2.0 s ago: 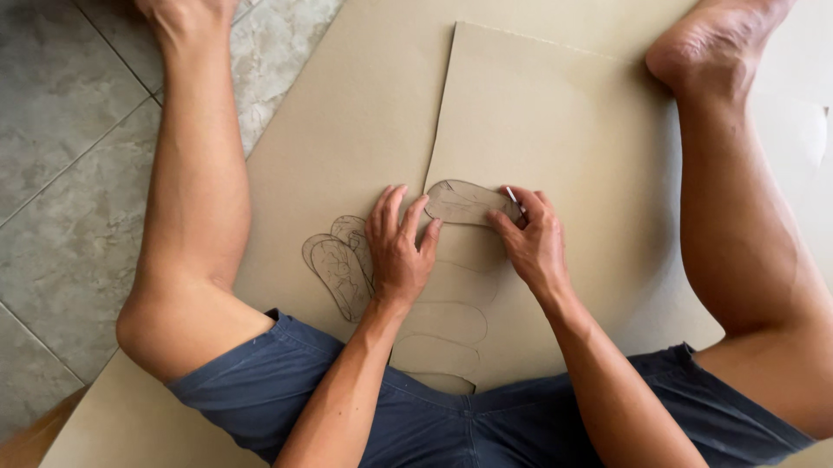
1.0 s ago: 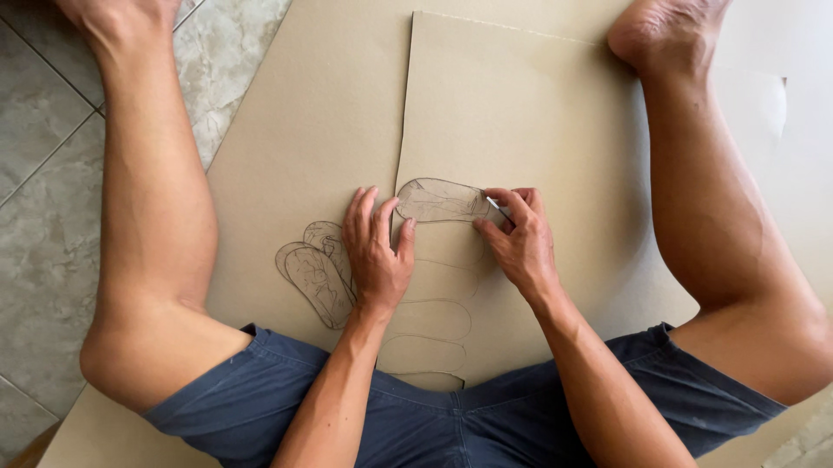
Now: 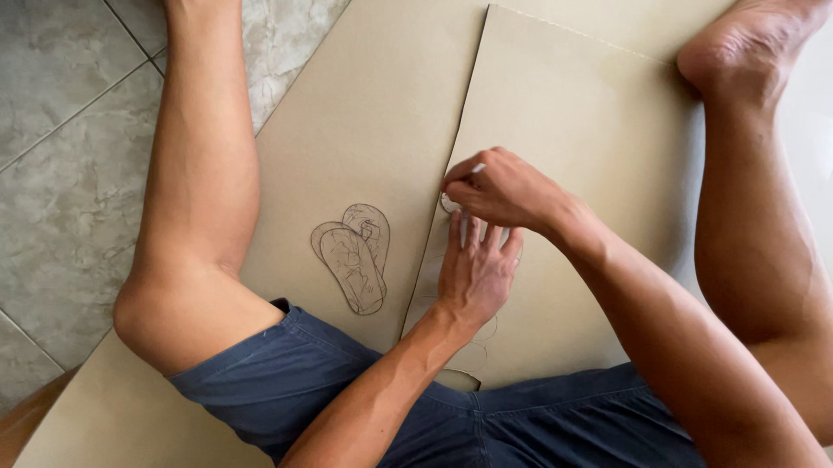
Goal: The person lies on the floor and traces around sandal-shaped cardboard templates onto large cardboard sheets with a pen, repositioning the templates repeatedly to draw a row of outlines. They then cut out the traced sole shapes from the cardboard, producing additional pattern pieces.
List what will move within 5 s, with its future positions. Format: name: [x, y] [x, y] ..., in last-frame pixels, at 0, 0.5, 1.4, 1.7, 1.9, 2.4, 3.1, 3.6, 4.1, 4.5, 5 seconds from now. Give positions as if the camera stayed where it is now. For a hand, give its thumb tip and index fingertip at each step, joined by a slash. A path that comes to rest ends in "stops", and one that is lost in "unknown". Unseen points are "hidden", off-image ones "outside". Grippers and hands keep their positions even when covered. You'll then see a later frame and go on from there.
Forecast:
sole-shaped cardboard template with faint marks: [471, 203] [473, 201] [482, 195] [485, 198] [487, 200] [484, 206] [499, 161] [498, 161] [497, 160] [486, 164] [495, 162]
thin pen with white end: [472, 173] [463, 157] [447, 260] [442, 291] [464, 286] [592, 232] [554, 158] [550, 168] [592, 119] [476, 118] [519, 116]
left hand: [512, 258]/[512, 220] [503, 251]/[517, 210] [509, 244]/[510, 238] [503, 215]/[512, 219] [497, 208]/[514, 215] [478, 209]/[501, 191] [461, 172]/[449, 148] [460, 172]/[448, 148] [515, 215]/[520, 174] [517, 215]/[521, 171] [510, 213]/[522, 171]
right hand: [455, 187]/[449, 192] [466, 169]/[481, 183] [450, 246]/[440, 229] [443, 263]/[436, 239] [468, 266]/[465, 239] [573, 215]/[561, 199] [534, 171]/[547, 161] [530, 180]/[545, 164] [555, 134]/[552, 143] [470, 135]/[464, 143] [505, 129]/[496, 133]

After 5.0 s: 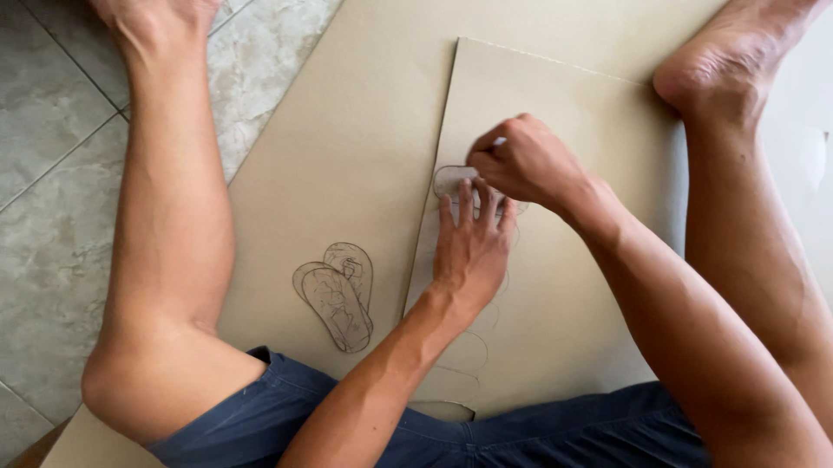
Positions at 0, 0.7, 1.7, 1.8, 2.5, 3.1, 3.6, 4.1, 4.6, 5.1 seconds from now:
sole-shaped cardboard template with faint marks: [476, 187] [477, 184] [476, 192] [489, 141] [490, 145] [495, 143] [481, 150] [482, 154] [487, 141] [485, 142]
thin pen with white end: [496, 143] hidden [537, 234] [567, 140] [547, 155] [536, 154] [504, 102] [457, 90] [487, 125] [517, 158]
left hand: [494, 237]/[504, 196] [499, 230]/[497, 227] [472, 160]/[486, 144] [445, 146]/[446, 121] [457, 163]/[439, 137] [474, 168]/[479, 139] [498, 203]/[512, 154] [501, 205]/[518, 149] [503, 184]/[506, 174] [511, 178]/[510, 177]
right hand: [482, 157]/[475, 160] [441, 247]/[432, 227] [516, 187]/[508, 180] [527, 154]/[526, 150] [521, 170]/[538, 146] [523, 165]/[536, 145] [477, 117]/[466, 122] [460, 107]/[478, 127] [494, 233]/[477, 226] [430, 209]/[432, 170]

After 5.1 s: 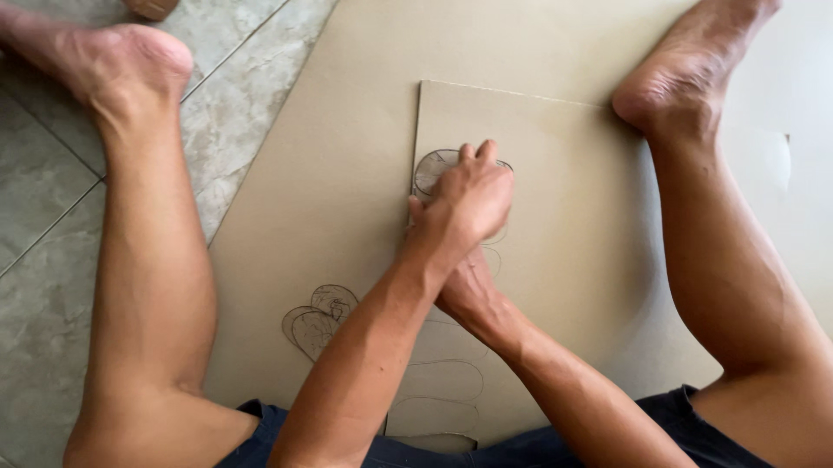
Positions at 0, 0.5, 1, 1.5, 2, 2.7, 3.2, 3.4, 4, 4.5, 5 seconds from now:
sole-shaped cardboard template with faint marks: [458, 170] [461, 173] [461, 164] [464, 131] [465, 129] [460, 135] [463, 136] [466, 130] [464, 127] [467, 129] [456, 155]
thin pen with white end: [489, 185] [520, 213] [525, 180] [527, 124] [519, 134] [479, 84] [452, 73] [547, 114] [532, 151] [521, 179] [546, 231]
left hand: [487, 203]/[486, 201] [479, 183]/[500, 186] [451, 138]/[463, 117] [434, 143]/[414, 117] [438, 137]/[419, 110] [479, 180]/[493, 132] [486, 180]/[496, 127] [484, 172]/[494, 135] [494, 175]/[495, 171] [485, 140]/[492, 136] [443, 174]/[430, 155]
right hand: [411, 240]/[409, 203] [517, 205]/[517, 194] [500, 164]/[492, 158] [495, 136]/[511, 112] [496, 151]/[513, 116] [446, 89]/[432, 93] [442, 90]/[445, 108] [519, 119]/[509, 124] [424, 193]/[417, 183] [521, 169]/[523, 154] [520, 212]/[510, 210]

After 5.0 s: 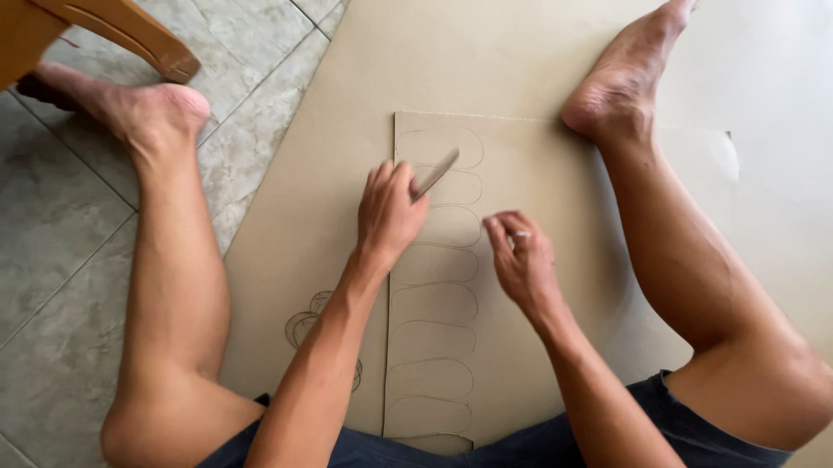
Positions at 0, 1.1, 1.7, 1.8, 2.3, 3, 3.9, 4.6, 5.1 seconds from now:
sole-shaped cardboard template with faint marks: [433, 175] [392, 292] [428, 274] [435, 277] [552, 275] outside outside outside outside
thin pen with white end: [518, 235] [430, 303] [457, 276] [466, 280] hidden hidden hidden outside outside
stack of scribbled sole-shaped cardboard templates: [303, 331] [303, 331] [347, 312] [342, 312] [358, 343] outside outside outside outside
left hand: [424, 193]/[411, 177] [385, 303]/[375, 283] [370, 313]/[315, 278] [373, 316]/[311, 281] [366, 306]/[362, 302] outside outside outside outside
right hand: [493, 220]/[486, 220] [422, 316]/[428, 325] [446, 291]/[441, 298] [450, 293]/[446, 298] [584, 331]/[570, 319] outside outside outside outside

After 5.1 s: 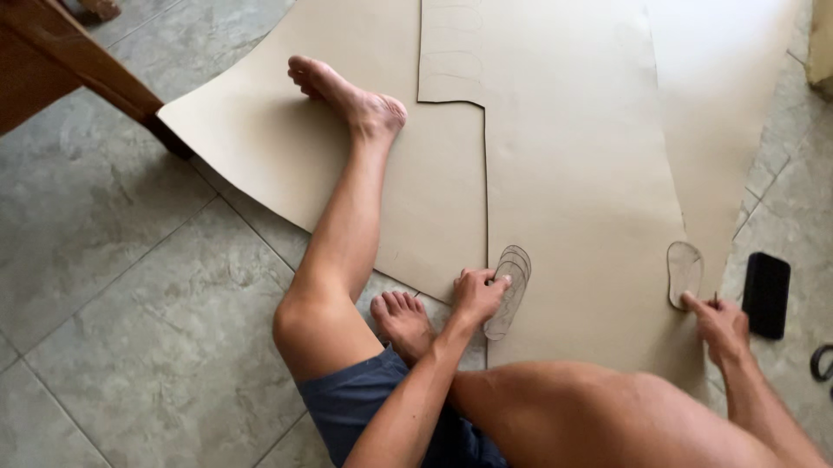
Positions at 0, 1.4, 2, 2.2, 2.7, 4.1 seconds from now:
sole-shaped cardboard template with faint marks: [685, 274] [651, 249] outside outside [624, 277] [487, 177]
thin pen with white end: [716, 300] [669, 274] [652, 287] [647, 292] [633, 303] [519, 299]
stack of scribbled sole-shaped cardboard templates: [506, 294] [502, 255] [507, 172] [457, 178] [432, 241] [435, 260]
left hand: [524, 263]/[507, 267] [517, 223]/[504, 239] [518, 137]/[501, 138] [467, 163]/[454, 155] [459, 249]/[439, 224] [437, 265]/[435, 270]
right hand: [666, 272]/[688, 285] [645, 252]/[653, 266] outside outside [618, 282]/[611, 290] [506, 303]/[497, 303]

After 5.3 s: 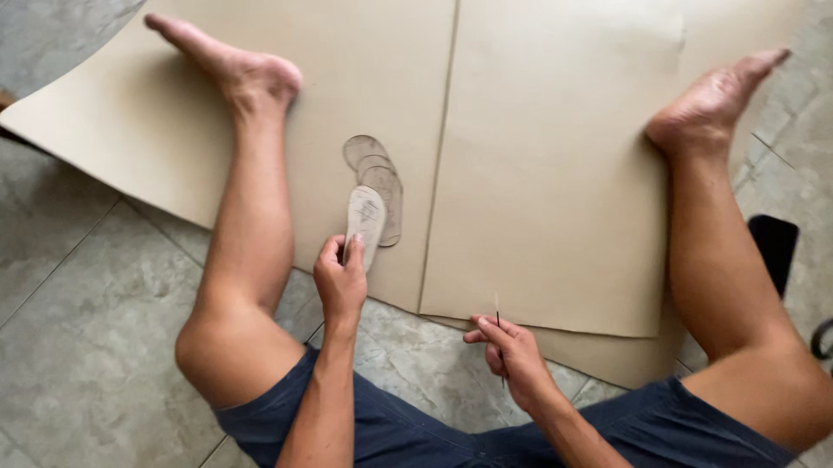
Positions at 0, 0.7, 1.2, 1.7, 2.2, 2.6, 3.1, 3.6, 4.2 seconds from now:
thin pen with white end: [500, 341] [469, 332] [528, 288] [506, 288] [526, 287] [528, 291] [507, 294] [507, 300] [495, 293]
stack of scribbled sole-shaped cardboard templates: [379, 208] [340, 189] stops
sole-shaped cardboard template with dark scribbles: [366, 226] [389, 216] [474, 270] [454, 288] [473, 288] [461, 288] [449, 290] stops
large beige cardboard sheet with notched edge: [553, 156] [553, 156] [553, 156] [553, 156] [534, 209] stops
left hand: [368, 236]/[361, 242] [385, 224]/[387, 226] [416, 292]/[400, 263] [413, 302]/[400, 274] [423, 307]/[430, 287] [404, 295]/[401, 275] [408, 303]/[403, 279] [411, 305]/[405, 283] [454, 326]/[460, 296]
right hand: [482, 320]/[469, 323] [459, 304]/[443, 316] [505, 289]/[504, 279] [489, 297]/[495, 278] [502, 292]/[502, 282] [501, 296]/[505, 284] [486, 300]/[495, 289] [487, 311]/[495, 291] [487, 310]/[492, 292]

